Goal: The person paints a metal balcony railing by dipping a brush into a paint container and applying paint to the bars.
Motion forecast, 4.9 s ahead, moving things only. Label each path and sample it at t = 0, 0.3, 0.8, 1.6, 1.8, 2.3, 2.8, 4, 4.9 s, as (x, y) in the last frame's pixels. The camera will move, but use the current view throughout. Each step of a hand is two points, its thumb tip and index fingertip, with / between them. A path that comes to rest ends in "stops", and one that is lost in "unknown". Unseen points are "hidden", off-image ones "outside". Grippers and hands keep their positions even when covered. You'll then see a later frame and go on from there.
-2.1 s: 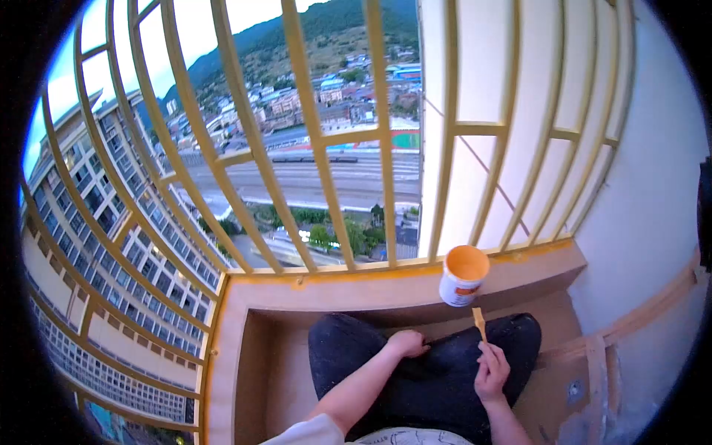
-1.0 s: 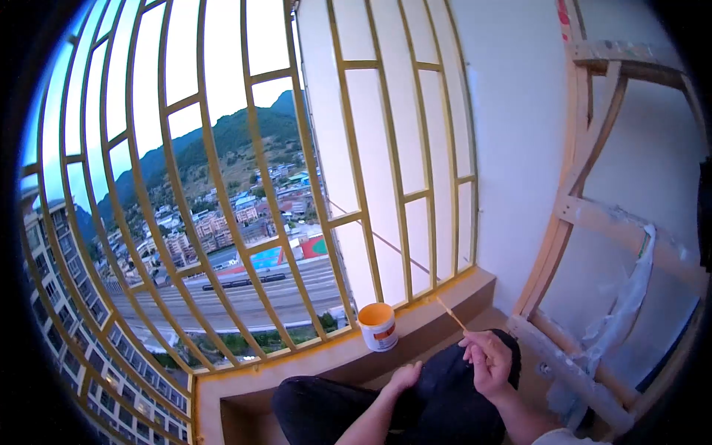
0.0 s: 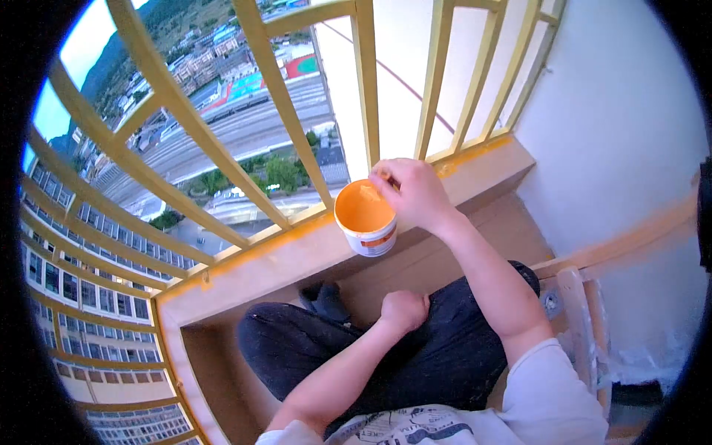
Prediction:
small orange paintbrush: (382, 185) (380, 193) (356, 195) (364, 191) (365, 48) hidden hidden outside (247, 16)
left hand: (424, 300)/(414, 309) (412, 318)/(407, 321) (418, 312)/(415, 317) (414, 318)/(411, 318) stops
right hand: (374, 179)/(379, 180) (381, 204)/(378, 198) (367, 206)/(361, 201) (368, 199)/(369, 194) (403, 59)/(391, 47) unknown

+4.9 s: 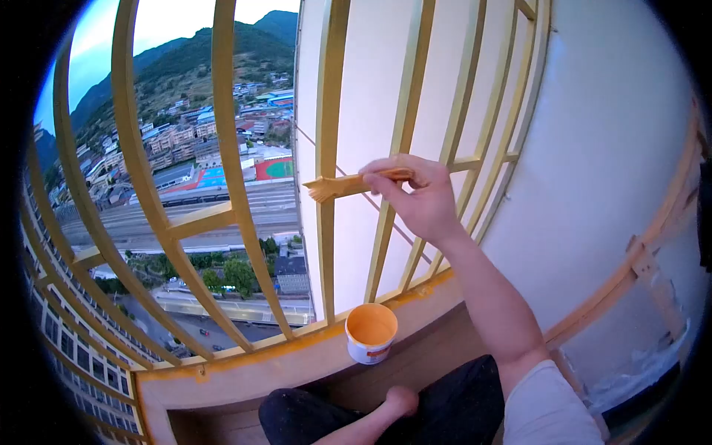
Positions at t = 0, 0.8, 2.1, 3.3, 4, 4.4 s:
small orange paintbrush: (354, 182) (371, 18) outside hidden outside outside
right hand: (383, 170)/(376, 163) outside outside unknown

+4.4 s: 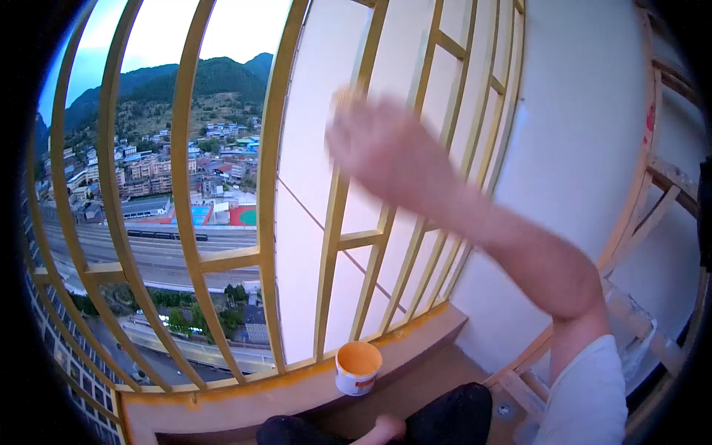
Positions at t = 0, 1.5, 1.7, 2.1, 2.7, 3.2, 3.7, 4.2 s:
small orange paintbrush: (345, 102) (313, 295) (406, 185) hidden hidden hidden hidden hidden
right hand: (352, 160)/(359, 161) (334, 294)/(324, 287) (412, 182)/(409, 183) (391, 135)/(401, 137) (398, 116)/(397, 119) (411, 148)/(416, 149) (406, 105)/(408, 105) (400, 135)/(410, 135)

